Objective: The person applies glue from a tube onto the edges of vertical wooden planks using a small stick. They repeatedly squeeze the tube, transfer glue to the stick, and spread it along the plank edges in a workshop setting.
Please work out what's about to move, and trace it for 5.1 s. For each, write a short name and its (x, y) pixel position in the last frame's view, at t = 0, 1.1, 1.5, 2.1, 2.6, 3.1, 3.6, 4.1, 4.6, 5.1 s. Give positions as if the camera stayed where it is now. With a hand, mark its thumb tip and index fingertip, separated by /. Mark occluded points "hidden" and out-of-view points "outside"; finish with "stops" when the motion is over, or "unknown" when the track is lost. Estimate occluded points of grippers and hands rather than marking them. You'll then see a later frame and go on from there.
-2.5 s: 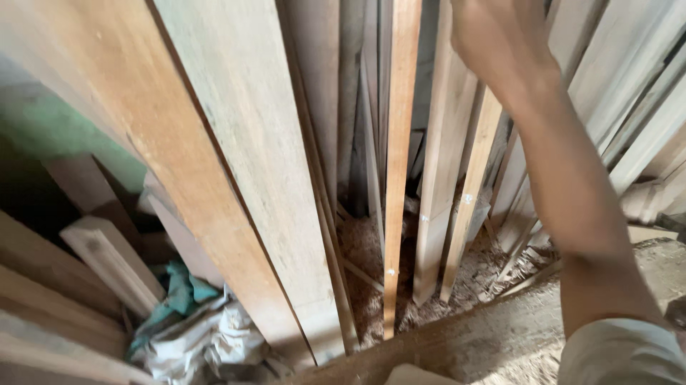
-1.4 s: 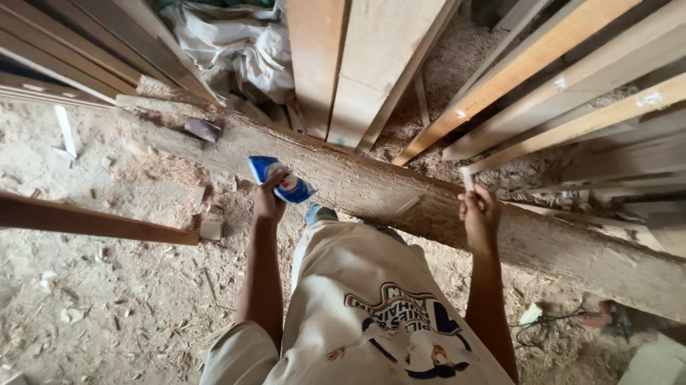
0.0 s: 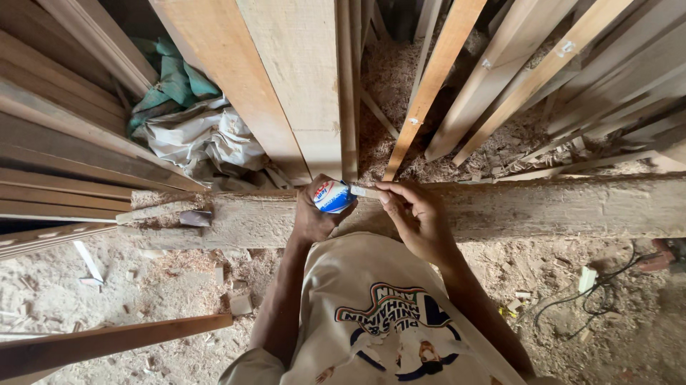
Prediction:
blue and white glue pouch: (332, 197) (368, 212) (359, 212) (309, 243) (310, 241) (316, 240) (363, 195) (374, 196) (378, 192) (360, 209)
small wooden glue stick: (368, 192) (424, 202) (410, 198) (358, 126) (358, 129) (353, 140) (423, 167) (427, 174) (425, 171) (421, 21)
left hand: (355, 203)/(342, 190) (382, 215)/(371, 196) (364, 214)/(352, 205) (316, 250)/(308, 239) (316, 247)/(308, 237) (329, 247)/(317, 238) (374, 205)/(361, 188) (382, 198)/(375, 186) (386, 192)/(382, 177) (369, 216)/(360, 200)
right hand: (384, 199)/(378, 185) (440, 203)/(428, 194) (429, 197)/(415, 193) (366, 133)/(361, 127) (364, 135)/(360, 130) (356, 144)/(349, 141) (440, 166)/(429, 162) (442, 171)/(431, 167) (442, 169)/(429, 167) (434, 46)/(419, 25)

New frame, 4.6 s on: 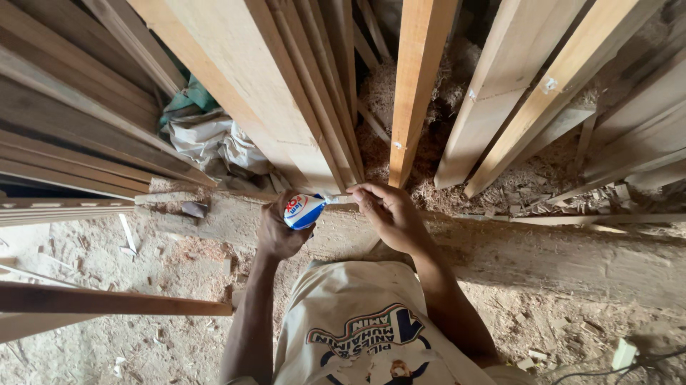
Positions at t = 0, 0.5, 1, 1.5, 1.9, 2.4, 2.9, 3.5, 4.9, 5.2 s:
blue and white glue pouch: (303, 211) (301, 224) (295, 215) (290, 209) (278, 196) (283, 194) (282, 196) (285, 209) (292, 214) (289, 213)
small wooden glue stick: (343, 199) (329, 59) (299, 23) (291, 27) (311, 128) (322, 187) (323, 190) (337, 92) (322, 80) (357, 180)
left hand: (312, 212)/(311, 198) (309, 232)/(303, 214) (301, 224)/(299, 211) (299, 218)/(293, 207) (291, 206)/(280, 190) (293, 198)/(285, 185) (294, 194)/(285, 186) (292, 213)/(287, 198) (299, 223)/(292, 207) (301, 220)/(295, 207)
right hand: (358, 200)/(351, 195) (336, 83)/(334, 62) (291, 47)/(298, 29) (298, 54)/(294, 38) (328, 133)/(320, 128) (337, 189)/(330, 190) (337, 190)/(330, 189) (344, 108)/(341, 97) (337, 90)/(326, 80) (367, 177)/(357, 177)

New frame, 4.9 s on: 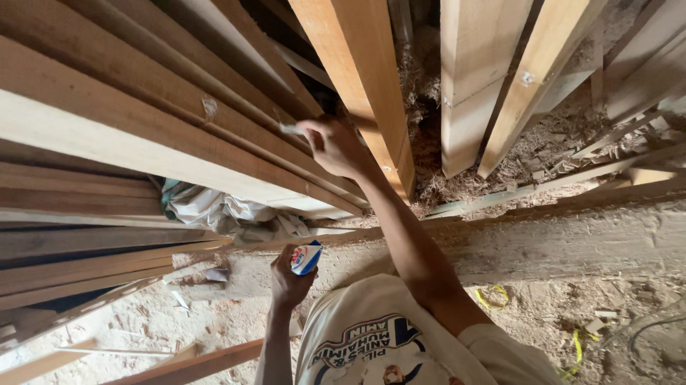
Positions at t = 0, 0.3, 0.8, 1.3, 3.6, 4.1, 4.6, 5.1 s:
blue and white glue pouch: (305, 258) (302, 258) (332, 259) (345, 263) (286, 242) (271, 239) (185, 220) (131, 197)
small wooden glue stick: (294, 129) (356, 208) (365, 240) (379, 245) hidden hidden (173, 173) (136, 198)
left hand: (314, 265)/(304, 251) (315, 262)/(306, 250) (340, 261)/(332, 250) (350, 269)/(341, 256) (291, 246)/(279, 228) (280, 247)/(270, 235) (199, 226)/(185, 211) (141, 213)/(127, 185)
right hand: (310, 134)/(298, 127) (364, 204)/(355, 205) (381, 236)/(375, 243) (393, 238)/(395, 250) unknown

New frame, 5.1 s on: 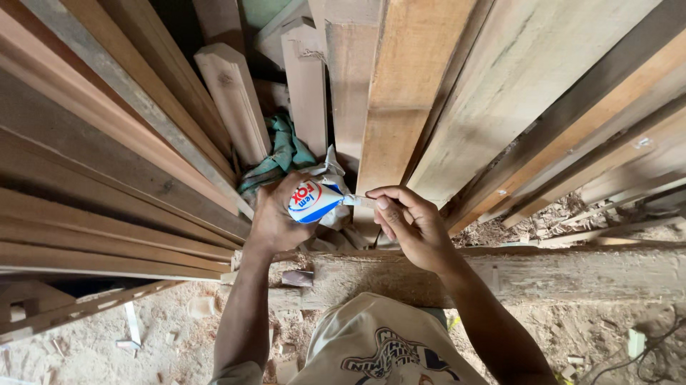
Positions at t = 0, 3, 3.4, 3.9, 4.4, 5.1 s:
blue and white glue pouch: (315, 200) (308, 218) (331, 194) (340, 210) (345, 216) (319, 244)
small wooden glue stick: (366, 201) hidden (388, 181) (391, 205) (392, 210) (404, 191)
left hand: (317, 218)/(317, 187) (318, 226)/(311, 211) (342, 205)/(338, 188) (348, 220)/(351, 206) (345, 226)/(354, 209) (321, 250)/(311, 233)
right hand: (381, 207)/(369, 200) outside (406, 181)/(400, 173) (406, 208)/(398, 202) (409, 213)/(401, 207) (413, 193)/(410, 188)

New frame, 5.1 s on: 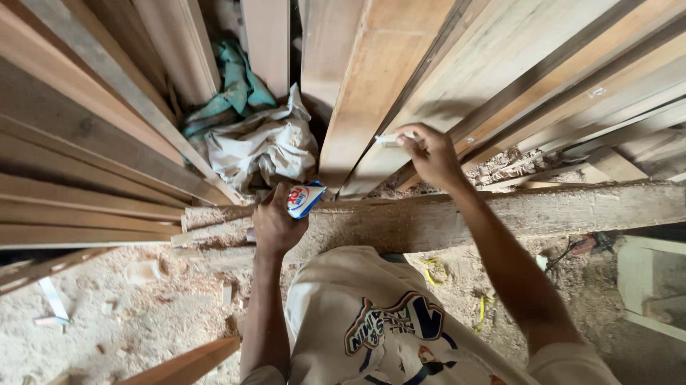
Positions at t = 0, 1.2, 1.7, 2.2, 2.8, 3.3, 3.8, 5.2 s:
blue and white glue pouch: (303, 200) (281, 267) (280, 265) (285, 260) (285, 258) (283, 253) (308, 238) (335, 228)
small wooden glue stick: (392, 139) hidden (360, 164) (384, 139) (377, 151) hidden hidden hidden
wide pale wooden plank: (482, 70) (482, 70) (482, 70) (482, 70) (482, 70) (482, 70) (438, 95) (539, 90)
left hand: (305, 206)/(294, 188) (287, 269)/(273, 260) (286, 268)/(275, 263) (289, 265)/(277, 253) (289, 265)/(280, 250) (289, 261)/(282, 244) (315, 248)/(308, 235) (346, 242)/(335, 230)
right hand: (403, 141)/(398, 136) (383, 137)/(373, 134) (372, 172)/(363, 164) (394, 161)/(385, 151) (394, 163)/(388, 155) (380, 190)/(378, 194) (627, 53)/(614, 34) outside

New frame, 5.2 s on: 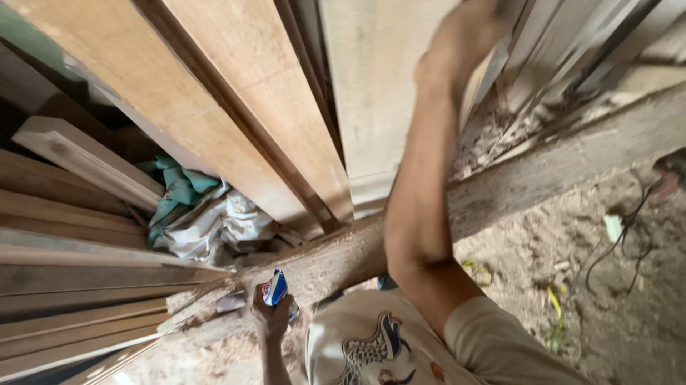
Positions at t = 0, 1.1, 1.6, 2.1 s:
blue and white glue pouch: (274, 289) (293, 278) (291, 264) (288, 266)
small wooden glue stick: hidden (329, 184) (319, 239) (317, 244)
wide pale wooden plank: (381, 91) (381, 111) stops
left hand: (289, 298)/(276, 290) (310, 286)/(298, 274) (304, 271)/(293, 258) (298, 271)/(290, 263)
right hand: outside (350, 176)/(342, 181) (335, 231)/(333, 234) (328, 235)/(328, 242)

